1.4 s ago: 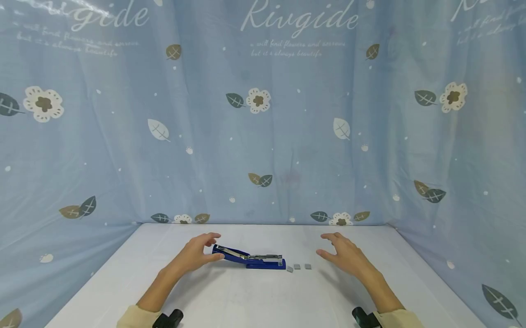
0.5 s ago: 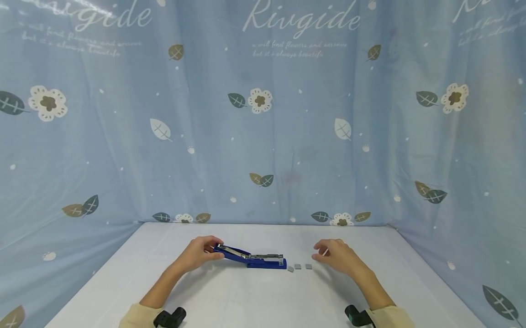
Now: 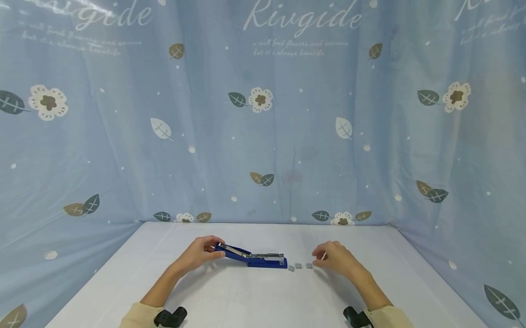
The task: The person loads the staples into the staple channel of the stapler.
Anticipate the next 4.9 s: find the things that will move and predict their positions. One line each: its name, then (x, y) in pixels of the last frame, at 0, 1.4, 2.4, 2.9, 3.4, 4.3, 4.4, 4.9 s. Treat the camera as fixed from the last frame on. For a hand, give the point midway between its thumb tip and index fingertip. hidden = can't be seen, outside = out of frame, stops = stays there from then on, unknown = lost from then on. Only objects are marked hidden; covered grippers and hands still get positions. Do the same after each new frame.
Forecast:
small silver staple strip: (309, 266) (309, 266) (309, 265) (310, 266) (310, 265) (309, 260) (307, 259) (304, 255)

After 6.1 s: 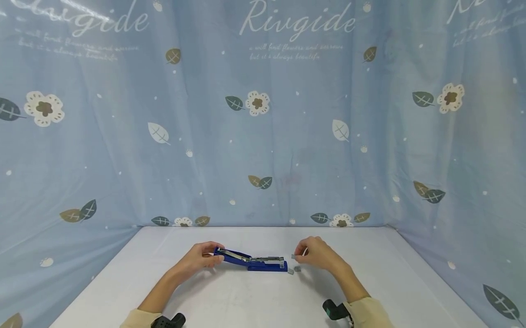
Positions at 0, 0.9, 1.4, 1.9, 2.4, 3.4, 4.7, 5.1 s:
small silver staple strip: (293, 257) (284, 256) (281, 258) (280, 259) (280, 259) (280, 259) hidden hidden
right hand: (294, 261) (284, 260) (282, 262) (281, 263) (281, 263) (280, 263) (283, 265) (289, 265)

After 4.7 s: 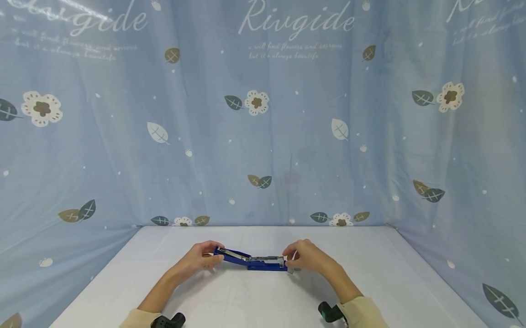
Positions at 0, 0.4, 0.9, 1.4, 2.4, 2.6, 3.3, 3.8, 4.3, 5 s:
right hand: (283, 264) (288, 265) (295, 261) (298, 262) (298, 270) (299, 271) stops

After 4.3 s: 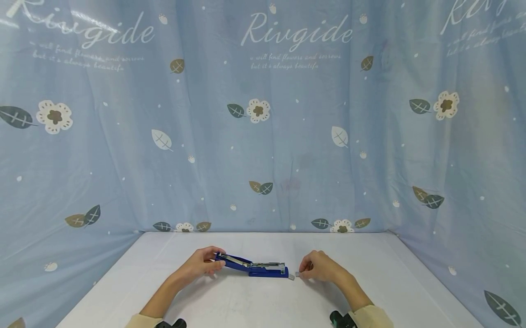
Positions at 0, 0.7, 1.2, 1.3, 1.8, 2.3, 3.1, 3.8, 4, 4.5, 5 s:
small silver staple strip: (298, 274) (298, 274) (298, 275) (298, 275) (299, 274) (299, 271) (297, 267) (295, 265) (294, 264) (291, 265) (288, 264)
right hand: (299, 279) (299, 279) (299, 279) (299, 279) (300, 278) (299, 276) (298, 271) (296, 268) (295, 268) (292, 269) (289, 268)

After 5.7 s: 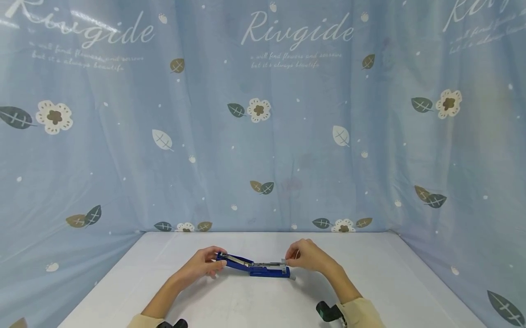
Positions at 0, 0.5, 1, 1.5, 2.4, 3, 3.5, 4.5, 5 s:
right hand: (284, 266) (283, 267) (280, 266) (279, 267) (277, 268) (278, 267) (284, 267) (292, 268) (292, 275)

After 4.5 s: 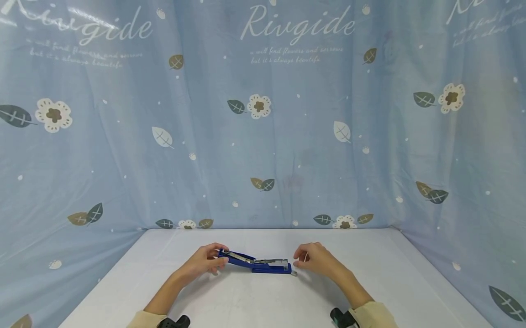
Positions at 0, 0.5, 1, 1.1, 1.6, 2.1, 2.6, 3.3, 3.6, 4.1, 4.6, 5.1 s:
small silver staple strip: (294, 273) (294, 273) (294, 273) (294, 273) (293, 274) (293, 274) (293, 274) (294, 274) (294, 273) (294, 269) (295, 265) (294, 262)
right hand: (293, 265) (293, 271) (294, 276) (294, 276) (295, 279) (295, 278) (295, 278) (295, 278) (295, 276) (296, 274) (296, 269) (295, 266)

